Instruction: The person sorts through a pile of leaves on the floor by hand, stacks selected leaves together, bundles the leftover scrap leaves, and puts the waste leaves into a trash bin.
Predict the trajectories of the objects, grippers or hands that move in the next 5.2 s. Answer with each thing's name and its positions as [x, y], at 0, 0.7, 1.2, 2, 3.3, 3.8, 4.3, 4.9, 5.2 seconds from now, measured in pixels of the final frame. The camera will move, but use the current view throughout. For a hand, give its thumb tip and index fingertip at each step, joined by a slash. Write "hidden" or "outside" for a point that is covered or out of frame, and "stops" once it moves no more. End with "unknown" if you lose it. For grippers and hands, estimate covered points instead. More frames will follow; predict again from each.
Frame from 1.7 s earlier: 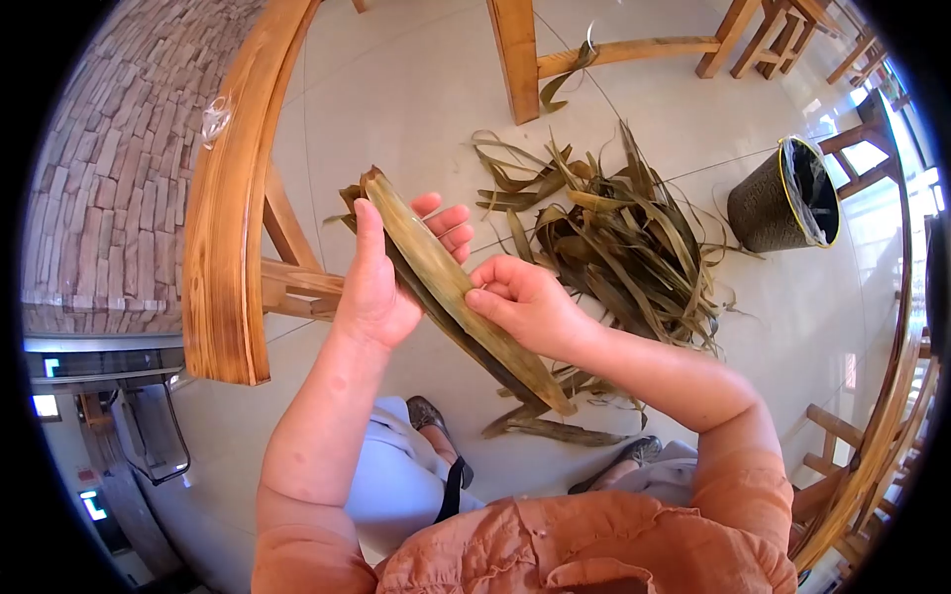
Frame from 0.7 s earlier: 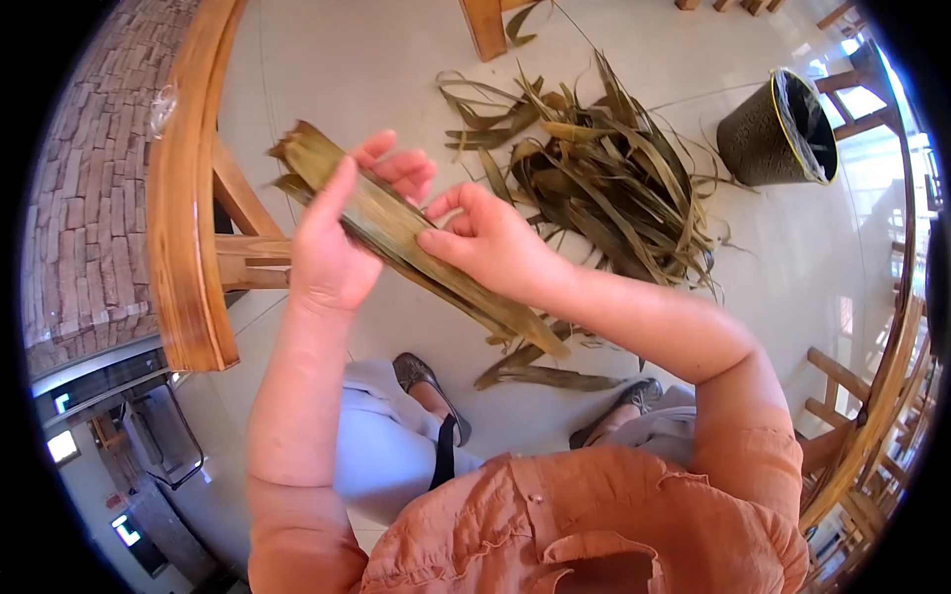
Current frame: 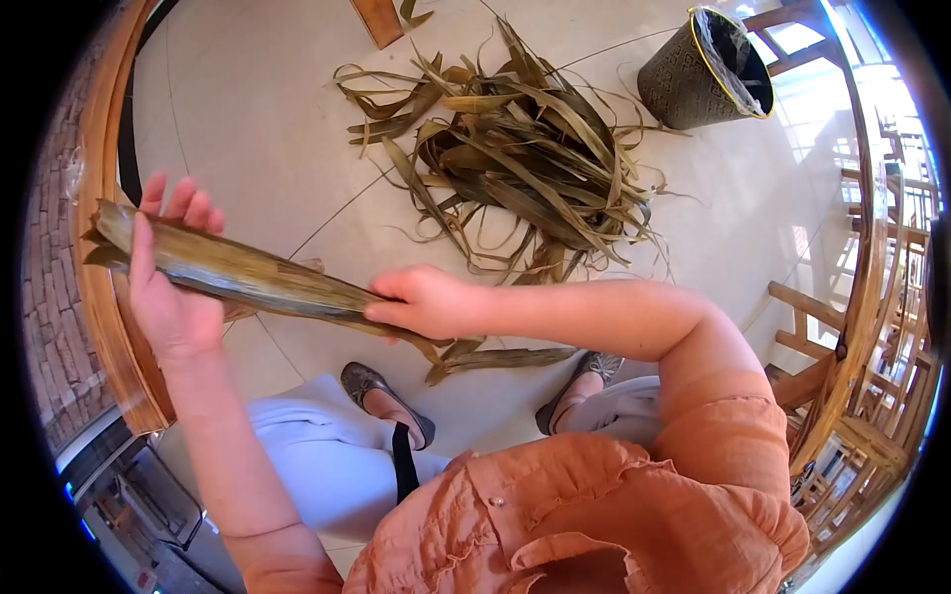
stack of bamboo leaves: [250, 275] [246, 275] [277, 278] [257, 271] [270, 270] [261, 266] [280, 266] [297, 248] [308, 258]
long olive bamboo leaf: hidden hidden [458, 159] [305, 208] [297, 206] [284, 188] [313, 214] hidden hidden
narrow yellow-green bamboo leaf: hidden hidden hidden hidden [337, 193] [356, 119] [305, 182] [283, 224] hidden
left hand: [140, 217]/[164, 178] [194, 202]/[222, 179] [260, 193]/[266, 175] [216, 190]/[217, 185] [242, 182]/[250, 192] [204, 183]/[208, 189] [242, 182]/[259, 180] [187, 178]/[280, 138] [227, 175]/[290, 136]
right hand: [372, 318]/[380, 317] [520, 218]/[530, 194] [452, 141]/[440, 140] [351, 167]/[342, 129] [313, 178]/[317, 196] [336, 105]/[338, 118] [313, 175]/[318, 139] [293, 219]/[292, 208] [288, 226]/[295, 204]

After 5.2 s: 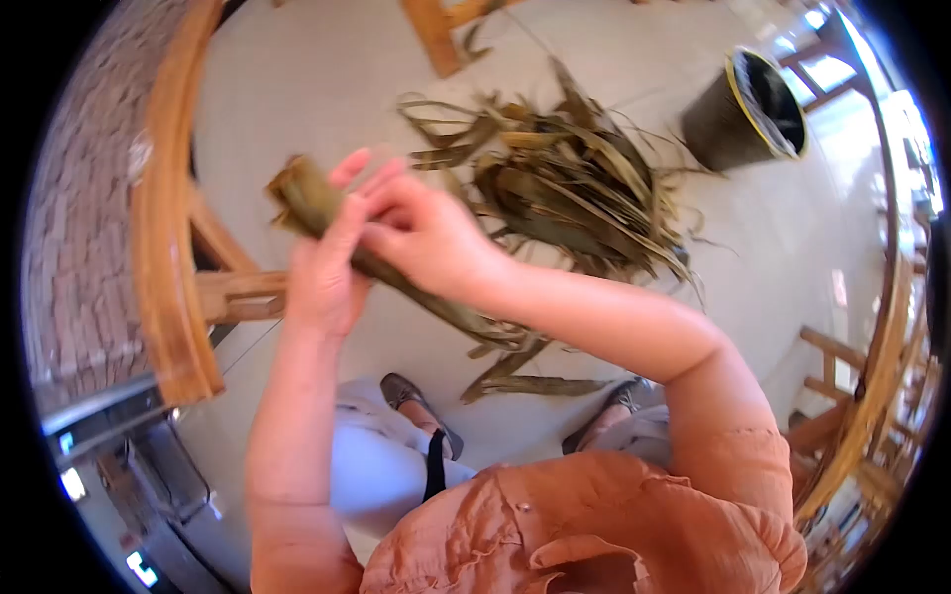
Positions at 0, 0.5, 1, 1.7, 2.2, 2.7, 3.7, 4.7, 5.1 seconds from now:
stack of bamboo leaves: [379, 264] [361, 263] [314, 263] [330, 260] [342, 266] [365, 289] [317, 278] [365, 291] [366, 293]
broad pointed bamboo leaf: hidden hidden hidden [566, 208] [486, 187] [396, 277] hidden hidden hidden
split pale bamboo leaf: hidden hidden hidden hidden hidden hidden [572, 216] [390, 238] [395, 240]
left hand: [320, 184]/[371, 159] [296, 199]/[338, 162] [256, 204]/[290, 190] [297, 202]/[328, 194] [290, 195]/[331, 195] [266, 208]/[344, 189] [238, 214]/[258, 198] [359, 207]/[359, 209] [352, 209]/[358, 208]
right hand: [363, 235]/[370, 217] [368, 283]/[378, 293] [586, 198]/[583, 189] [561, 201]/[565, 191] [465, 175]/[459, 183] [395, 256]/[401, 258] [572, 227]/[576, 213] [416, 248]/[413, 237] [417, 249]/[413, 232]

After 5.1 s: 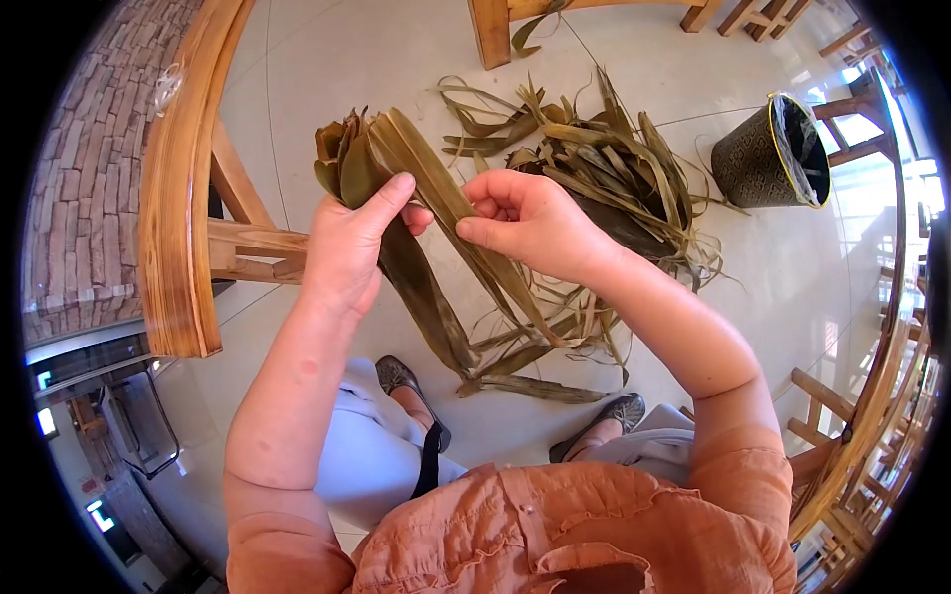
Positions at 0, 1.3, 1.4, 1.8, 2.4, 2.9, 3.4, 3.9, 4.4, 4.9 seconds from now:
stack of bamboo leaves: [404, 267] [403, 241] [397, 241] [383, 235] [349, 231] [372, 240] [376, 247] stops
split pale bamboo leaf: [453, 215] [449, 217] [448, 220] [430, 217] [552, 352] stops
broad dark olive bamboo leaf: hidden hidden hidden hidden hidden [615, 189] [619, 190] [594, 154] [523, 181] [479, 229]
left hand: [406, 175]/[409, 177] [402, 178]/[394, 160] [393, 174]/[388, 154] [368, 158]/[360, 133] [321, 152]/[327, 140] [354, 165]/[365, 153] [363, 171]/[369, 155] [369, 172]/[382, 159] [372, 171]/[376, 161] [369, 173]/[368, 174]
right hand: [464, 230]/[460, 212] [464, 229]/[457, 215] [474, 236]/[469, 221] [488, 261]/[484, 253] [579, 290]/[577, 283] [622, 229]/[631, 208] [645, 196]/[645, 189] [610, 163]/[614, 157] [554, 192]/[551, 200] [509, 238]/[506, 239]

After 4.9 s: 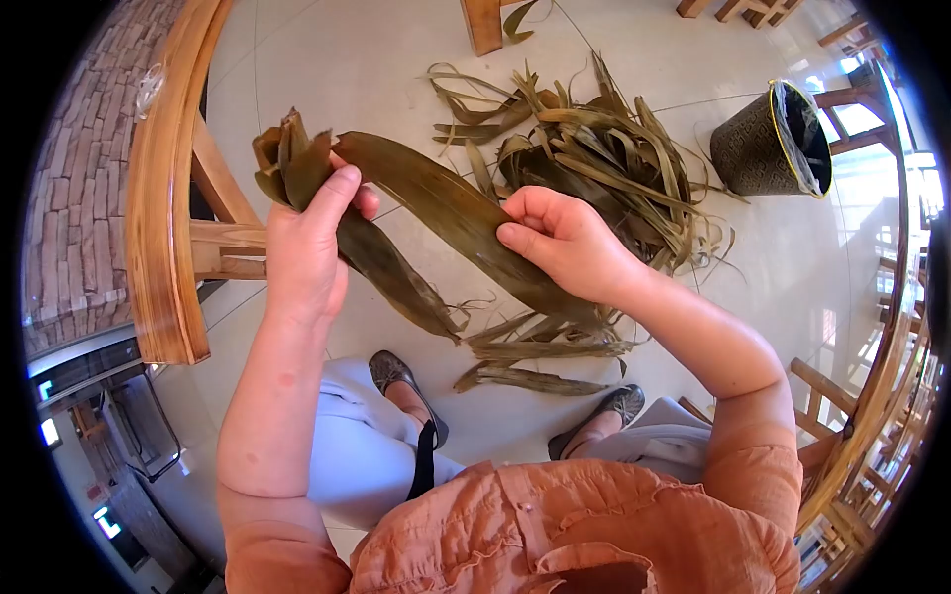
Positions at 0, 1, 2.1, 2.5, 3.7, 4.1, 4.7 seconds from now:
stack of bamboo leaves: [361, 245] [340, 231] [341, 238] [312, 226] [385, 241] [360, 229] [324, 230]
broad dark olive bamboo leaf: [468, 223] [532, 354] stops
ragged green bamboo leaf: hidden [588, 199] [557, 163] hidden hidden hidden hidden
narrow green bamboo leaf: hidden hidden hidden hidden [477, 180] [407, 188] [523, 314]
left hand: [349, 167]/[348, 168] [295, 148]/[322, 142] [299, 149]/[328, 147] [256, 145]/[283, 136] [379, 160]/[384, 164] [322, 149]/[320, 150] [280, 157]/[293, 151]
right hand: [501, 231]/[498, 232] [602, 213]/[602, 203] [560, 166]/[554, 160] [524, 309]/[519, 296] [509, 185]/[473, 144] [485, 227]/[453, 198] [541, 286]/[548, 271]

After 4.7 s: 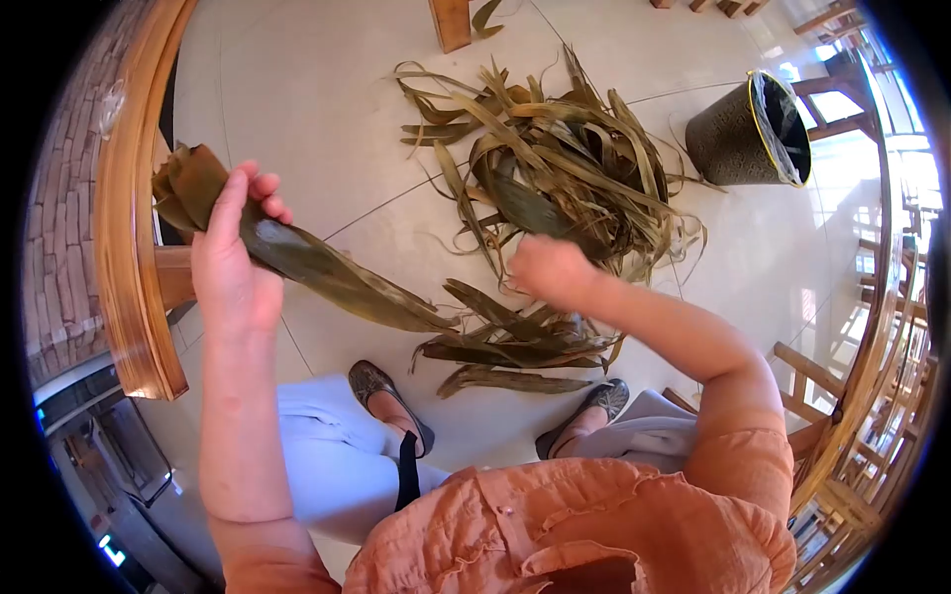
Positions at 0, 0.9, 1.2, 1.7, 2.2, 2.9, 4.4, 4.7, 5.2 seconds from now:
stack of bamboo leaves: [290, 252] [322, 273] [331, 284] [310, 201] [304, 205] [354, 228] [354, 221] [379, 223] [400, 220]
wide dark green bamboo leaf: [538, 212] [522, 206] [529, 160] [353, 114] [330, 138] [363, 154] [364, 146] [400, 141] [399, 140]
left hand: [238, 177]/[252, 169] [299, 186]/[318, 180] [315, 195]/[331, 185] [276, 119]/[284, 108] [186, 113]/[217, 86] [260, 104]/[288, 91] [236, 99]/[291, 79] [298, 95]/[367, 88] [341, 109]/[379, 105]
right hand: [519, 289]/[525, 273] [543, 197]/[496, 172] [572, 158]/[527, 118] [351, 207]/[306, 150] [458, 206]/[448, 183] [502, 161]/[478, 112] [732, 36]/[710, 14] [442, 127]/[438, 122] [407, 142]/[413, 122]

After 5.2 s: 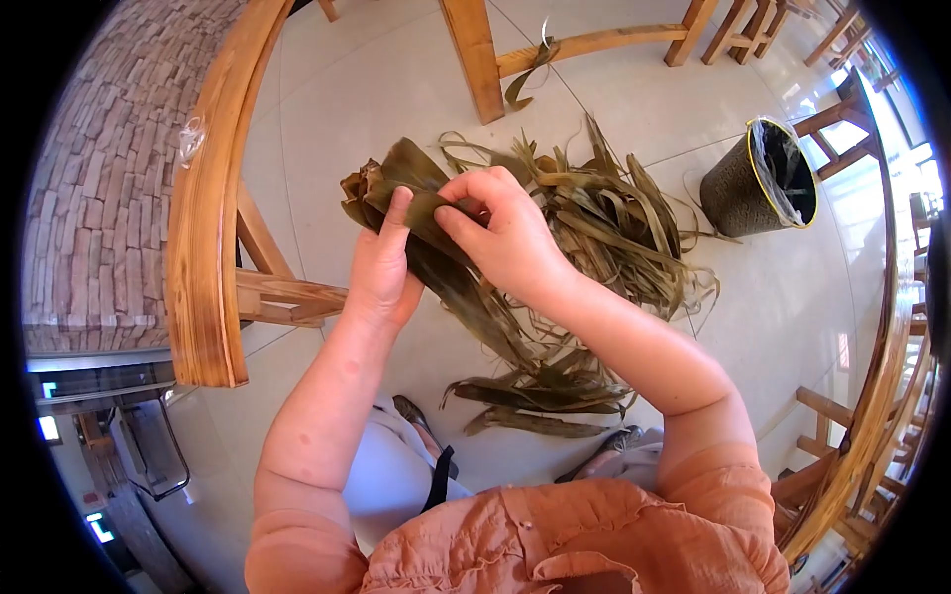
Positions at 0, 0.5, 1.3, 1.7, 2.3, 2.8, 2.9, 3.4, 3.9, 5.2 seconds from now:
stack of bamboo leaves: [438, 270] [422, 262] [455, 292] [339, 273] [320, 284] [406, 315] [418, 306] [373, 269] [450, 309] [418, 266]
wide dark green bamboo leaf: [438, 215] [465, 215] [467, 299] hidden hidden hidden hidden hidden hidden hidden
long dark glossy bamboo leaf: hidden hidden hidden [490, 271] [473, 266] [417, 215] [406, 227] [341, 205] [479, 235] [463, 234]
left hand: [400, 190]/[425, 185] [368, 178]/[405, 172] [409, 201]/[442, 192] [240, 206]/[269, 187] [295, 222]/[314, 216] [396, 211]/[413, 227] [394, 199]/[414, 209] [299, 181]/[299, 184] [455, 232]/[461, 234] [360, 192]/[399, 182]
right hand: [444, 216]/[449, 201] [497, 162]/[494, 157] [429, 230]/[428, 225] [476, 370]/[483, 368] [498, 285]/[506, 273] [437, 236]/[421, 216] [429, 255]/[412, 238] [485, 295]/[495, 292] [451, 178]/[444, 170] [455, 223]/[452, 241]

